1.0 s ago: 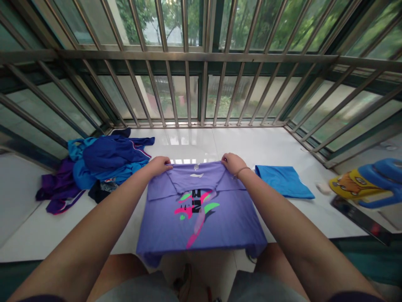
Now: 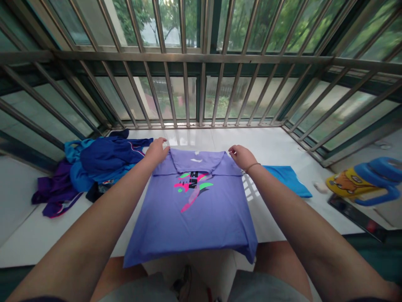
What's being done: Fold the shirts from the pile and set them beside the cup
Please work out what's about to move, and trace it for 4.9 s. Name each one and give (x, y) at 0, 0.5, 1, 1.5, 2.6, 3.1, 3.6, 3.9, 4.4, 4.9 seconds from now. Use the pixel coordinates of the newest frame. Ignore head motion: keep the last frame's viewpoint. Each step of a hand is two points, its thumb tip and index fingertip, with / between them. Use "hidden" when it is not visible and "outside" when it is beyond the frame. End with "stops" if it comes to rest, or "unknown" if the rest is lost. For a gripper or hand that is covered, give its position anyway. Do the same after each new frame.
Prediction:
lavender printed T-shirt: (196, 200) (196, 201) (196, 210) (197, 215) (196, 205) (197, 201) (198, 213) (198, 218) (198, 218) (205, 214)
left hand: (169, 147)/(167, 143) (130, 249)/(121, 245) (122, 265)/(122, 256) (116, 278)/(122, 265) (180, 159)/(179, 153) (171, 155)/(170, 154) (157, 243)/(163, 231) (143, 241)/(143, 230) (122, 256)/(123, 254) (141, 229)/(146, 223)
right hand: (231, 154)/(229, 153) (254, 252)/(258, 250) (267, 255)/(261, 260) (268, 262)/(269, 261) (221, 157)/(223, 152) (228, 151)/(226, 151) (241, 240)/(232, 234) (258, 237)/(253, 229) (263, 252)/(261, 254) (166, 238)/(166, 237)

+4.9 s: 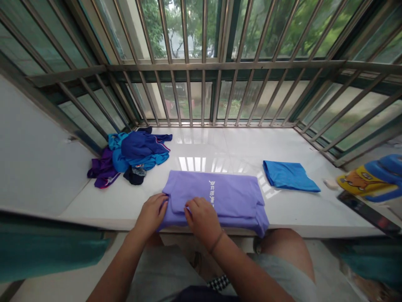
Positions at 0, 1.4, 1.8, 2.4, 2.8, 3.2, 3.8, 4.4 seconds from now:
lavender printed T-shirt: (217, 198) (210, 201) (212, 204) (212, 211) (212, 196) (212, 196) (208, 195) (204, 195)
left hand: (166, 202)/(169, 200) (155, 220)/(151, 231) (161, 225)/(160, 233) (156, 216)/(158, 210) (170, 208)/(171, 199) (182, 206)/(185, 195) (162, 188)/(164, 183) (180, 188)/(182, 186)
right hand: (186, 208)/(187, 209) (259, 235)/(262, 237) (257, 229)/(258, 234) (272, 219)/(270, 214) (260, 201)/(262, 194) (239, 204)/(240, 192) (250, 202)/(258, 204) (222, 181)/(225, 173)

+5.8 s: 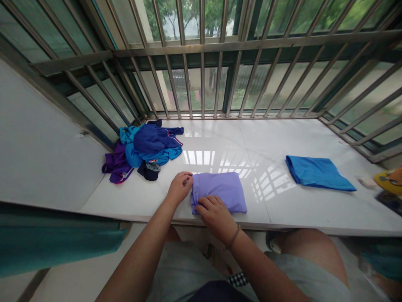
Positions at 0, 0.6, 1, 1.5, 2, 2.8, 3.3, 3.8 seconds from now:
lavender printed T-shirt: (219, 190) (217, 191) (215, 193) (279, 166) (311, 167) (305, 167) (315, 168) (325, 170)
right hand: (198, 211)/(196, 210) (202, 220)/(199, 220) (232, 196)/(236, 194) (296, 164)/(300, 164) (289, 178)/(295, 171) (333, 171)/(341, 179) unknown

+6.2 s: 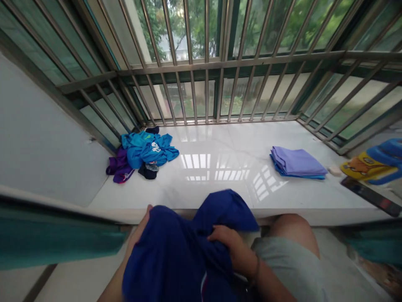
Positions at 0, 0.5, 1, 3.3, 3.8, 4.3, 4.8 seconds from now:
navy blue polo shirt: (185, 250) (207, 265) (212, 255) (223, 267) (208, 250) (198, 239) (238, 254)
left hand: (157, 211)/(164, 214) (182, 226)/(197, 223) (204, 266)/(210, 242) (170, 246)/(173, 237) unknown
right hand: (213, 247)/(205, 240) (216, 286)/(201, 246) unknown

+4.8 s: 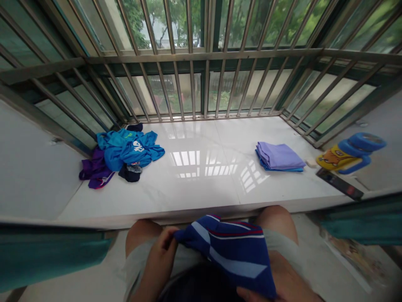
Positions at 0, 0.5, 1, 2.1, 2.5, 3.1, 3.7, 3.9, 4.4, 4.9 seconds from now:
navy blue polo shirt: (223, 256) (203, 254) (205, 174) (198, 177) (201, 192) (202, 198) (201, 202) (201, 195) (201, 184) (202, 180)
right hand: (238, 290)/(226, 275) (303, 233)/(292, 217) (286, 103)/(287, 95) (234, 217)/(234, 215) (268, 217)/(261, 216) (271, 225)/(269, 226) (281, 267)/(277, 256) (267, 216)/(270, 217) (244, 166)/(247, 168) (247, 149)/(250, 147)

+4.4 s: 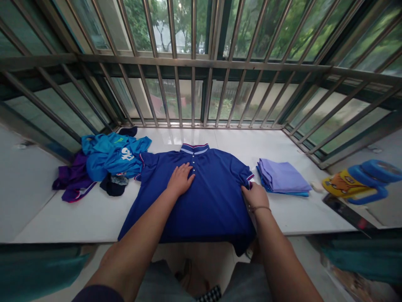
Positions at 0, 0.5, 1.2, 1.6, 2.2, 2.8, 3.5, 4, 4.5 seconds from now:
left hand: (194, 175)/(193, 168) (192, 171)/(190, 165) (191, 170)/(190, 166) (195, 174)/(192, 168) (210, 164)/(206, 163) (226, 151)/(223, 147) (217, 179)/(217, 172) (211, 179)/(218, 181) (211, 177)/(214, 179)
right hand: (242, 184)/(246, 187) (247, 166)/(251, 164) (231, 189)/(226, 180) (231, 186)/(229, 184) (237, 188)/(236, 185) (238, 188)/(237, 187) (249, 189)/(245, 182) (245, 185)/(240, 184) (225, 192)/(227, 188)

